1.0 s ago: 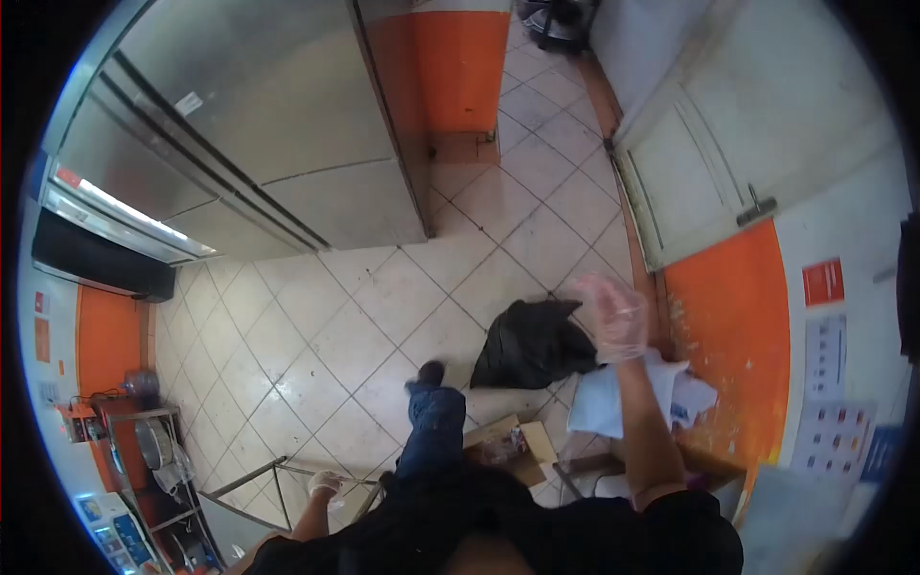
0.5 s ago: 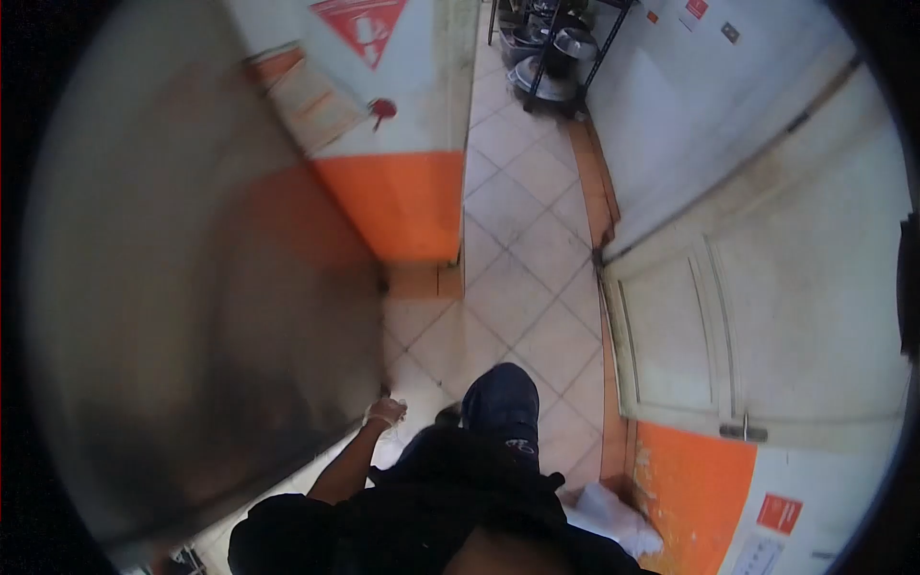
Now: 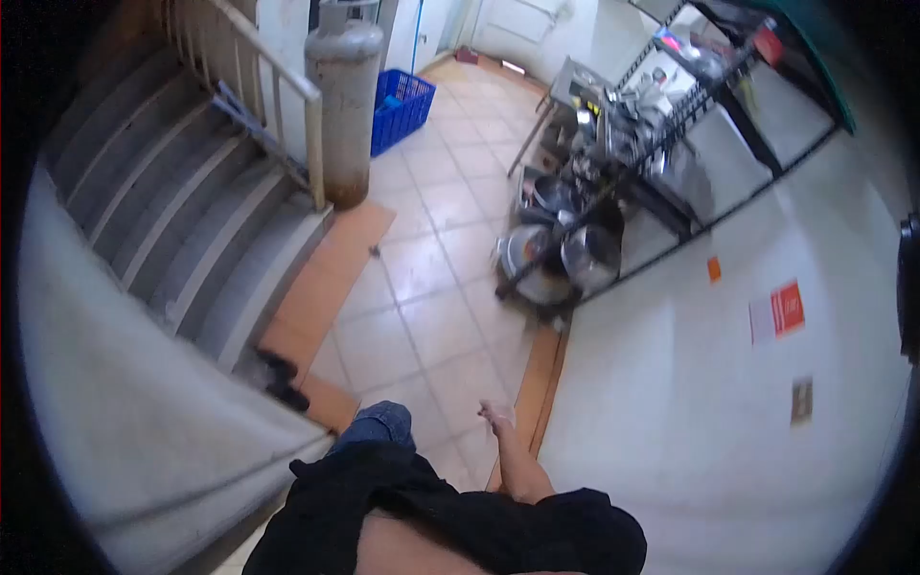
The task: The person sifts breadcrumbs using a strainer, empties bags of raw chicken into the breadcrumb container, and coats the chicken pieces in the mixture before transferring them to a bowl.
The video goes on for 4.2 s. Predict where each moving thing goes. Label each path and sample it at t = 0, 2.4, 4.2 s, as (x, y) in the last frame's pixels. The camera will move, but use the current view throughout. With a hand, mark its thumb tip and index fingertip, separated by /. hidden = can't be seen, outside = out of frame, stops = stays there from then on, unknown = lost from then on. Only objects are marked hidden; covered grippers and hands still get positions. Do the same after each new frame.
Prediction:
left hand: (293, 470)/(289, 475) (497, 56)/(497, 58) (517, 196)/(516, 199)
right hand: (481, 403)/(481, 409) (622, 113)/(624, 117) (397, 196)/(393, 200)

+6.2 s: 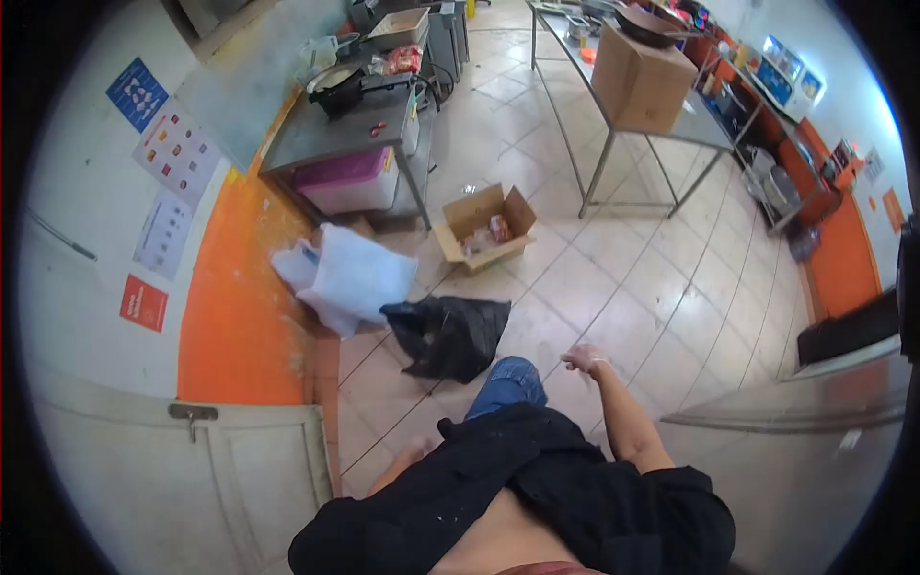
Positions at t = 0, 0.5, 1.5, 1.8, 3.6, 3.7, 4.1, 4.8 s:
round metal mesh strainer: hidden (402, 25) (402, 25) (402, 25) (397, 32) (398, 37) (393, 37) (401, 120)
small open cardboard box: (486, 229) (486, 229) (486, 229) (486, 229) (486, 229) (486, 229) (486, 229) (502, 216)
left hand: (426, 433)/(427, 438) (479, 235)/(477, 237) (448, 87)/(448, 90) (409, 17)/(407, 19) (396, 22)/(393, 25) (393, 24)/(394, 27) (468, 80)/(470, 85) (493, 204)/(497, 209)
right hand: (565, 357)/(570, 364) (536, 138)/(543, 145) (466, 57)/(465, 60) (435, 12)/(433, 14) (402, 28)/(398, 30) (402, 33)/(399, 35) (401, 36)/(395, 36) (415, 34)/(408, 31)

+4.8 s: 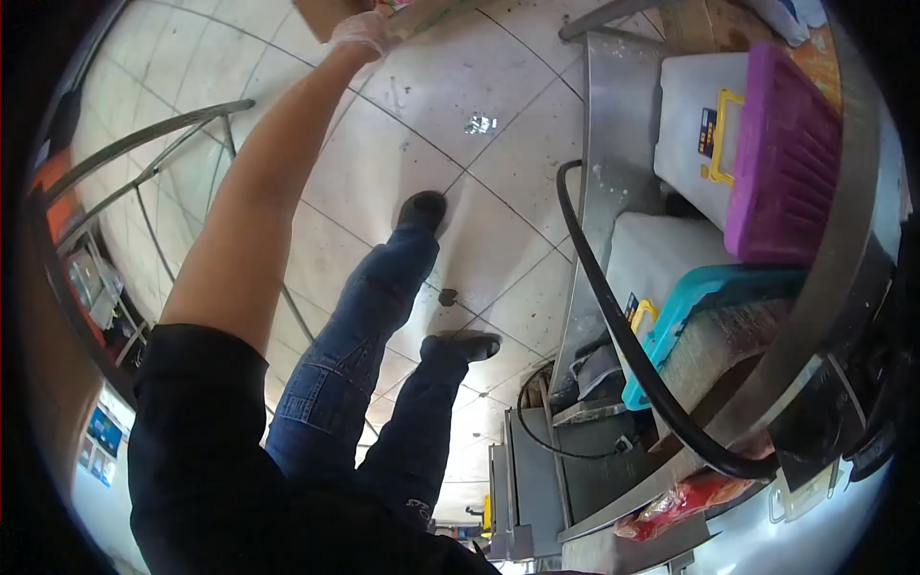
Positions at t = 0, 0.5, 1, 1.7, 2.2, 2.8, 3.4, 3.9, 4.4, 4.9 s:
round metal mesh strainer: (644, 331) hidden hidden (634, 557) (652, 559) (651, 543) outside (449, 232) outside outside
small open cardboard box: (367, 11) (401, 76) (460, 159) stops
left hand: (387, 32)/(375, 20) (421, 180)/(413, 174) (343, 406)/(344, 401) (318, 429)/(312, 419) (276, 379)/(280, 377) (276, 372)/(275, 378) (256, 405)/(263, 402) (226, 418)/(226, 404) (384, 559)/(394, 520) outside
right hand: (595, 545)/(607, 547) (603, 558)/(613, 557) (622, 545)/(625, 540) (626, 547)/(628, 544) (624, 542)/(627, 539) (618, 527)/(621, 528) outside/(611, 559) (467, 230)/(469, 223) (529, 533)/(561, 519) (628, 564)/(630, 553)

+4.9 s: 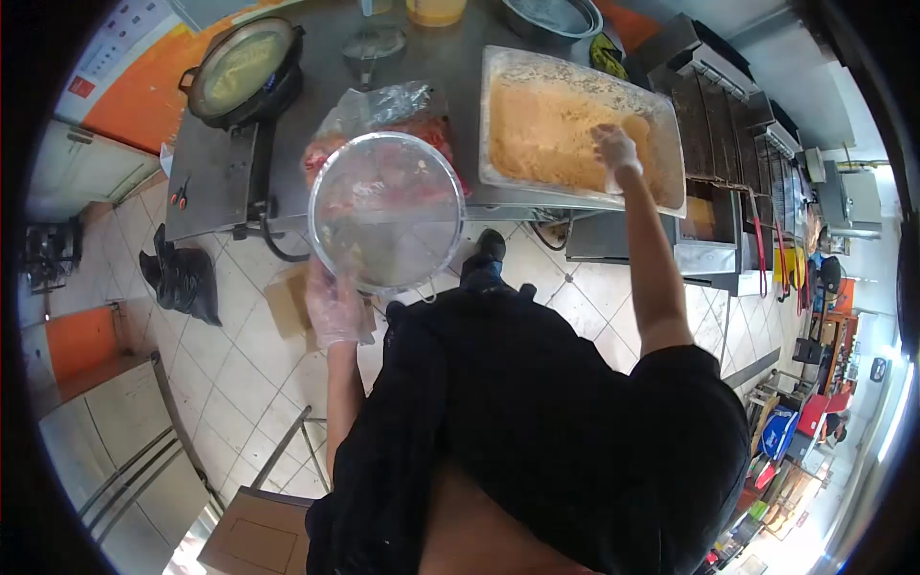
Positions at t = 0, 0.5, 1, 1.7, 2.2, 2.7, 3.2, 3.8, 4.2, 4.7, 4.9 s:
round metal mesh strainer: (387, 210) (445, 179) (523, 117) (530, 100) (525, 99) (525, 99) (522, 102) (520, 102) (522, 100) (526, 120) (532, 114)
left hand: (346, 268)/(332, 241) (423, 233)/(393, 223) (499, 145)/(470, 118) (506, 113)/(510, 81) (504, 109)/(512, 76) (503, 106)/(497, 76) (498, 100)/(489, 76) (500, 93)/(484, 82) (499, 93)/(488, 78) (499, 95)/(489, 71) (511, 85)/(496, 62)
right hand: (594, 130)/(597, 127) (506, 125)/(527, 110) (588, 186)/(575, 180) (617, 175)/(628, 186) (562, 175)/(576, 173) (567, 184)/(577, 180) (593, 157)/(597, 169) (537, 164)/(547, 163) (546, 153)/(538, 154) (549, 114)/(550, 116) (557, 116)/(555, 120)

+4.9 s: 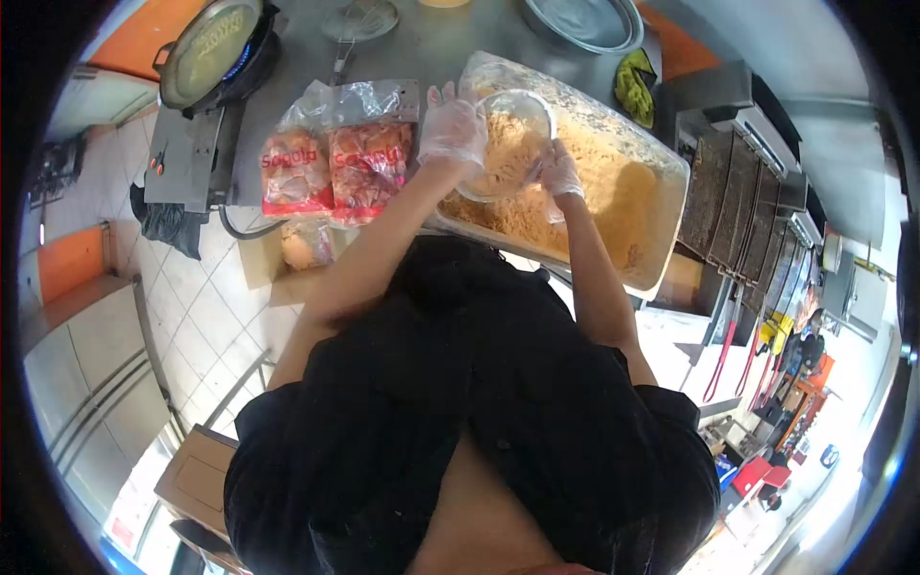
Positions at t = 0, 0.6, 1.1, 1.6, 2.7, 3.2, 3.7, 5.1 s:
round metal mesh strainer: (507, 145) (620, 197) (629, 192) (606, 180) (608, 194) (584, 186) (614, 189) (635, 218)
left hand: (482, 114)/(472, 80) (549, 219)/(555, 190) (522, 209)/(522, 198) (496, 216)/(491, 204) (513, 229)/(502, 202) (492, 215)/(488, 205) (515, 143)/(507, 143) (545, 155)/(549, 150)
right hand: (543, 147)/(542, 148) (648, 222)/(648, 215) (650, 218)/(648, 217) (625, 207)/(621, 204) (638, 218)/(635, 213) (615, 208)/(614, 205) (637, 220)/(632, 218) (665, 244)/(663, 240)

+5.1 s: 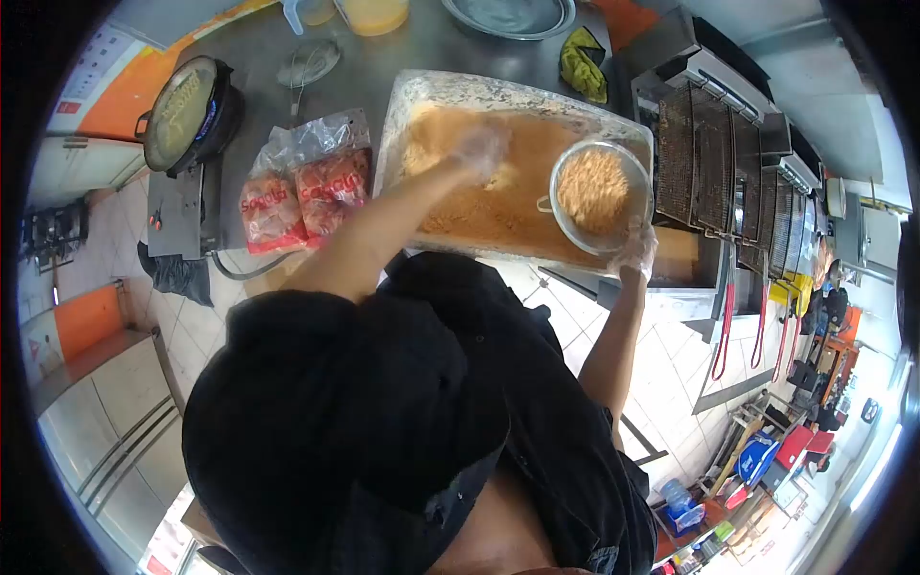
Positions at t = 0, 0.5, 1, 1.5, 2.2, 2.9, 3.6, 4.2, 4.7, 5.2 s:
round metal mesh strainer: (599, 196) (616, 191) (618, 186) (585, 174) (586, 177) (572, 179) (557, 167) (534, 163) (550, 158) (512, 161)
left hand: (494, 152)/(499, 147) (465, 224)/(444, 205) (543, 230)/(539, 228) (438, 222)/(431, 223) (467, 163)/(460, 160) (477, 232)/(474, 227) (477, 205)/(469, 207) (488, 111)/(476, 108) (452, 132)/(451, 157) (467, 167)/(461, 187)
right hand: (635, 216)/(635, 213) (638, 219)/(632, 216) (641, 219)/(636, 218) (615, 202)/(609, 202) (615, 206)/(609, 203) (607, 203)/(601, 203) (591, 198)/(582, 201) (578, 185)/(570, 185) (576, 178)/(568, 182) (552, 179)/(547, 186)

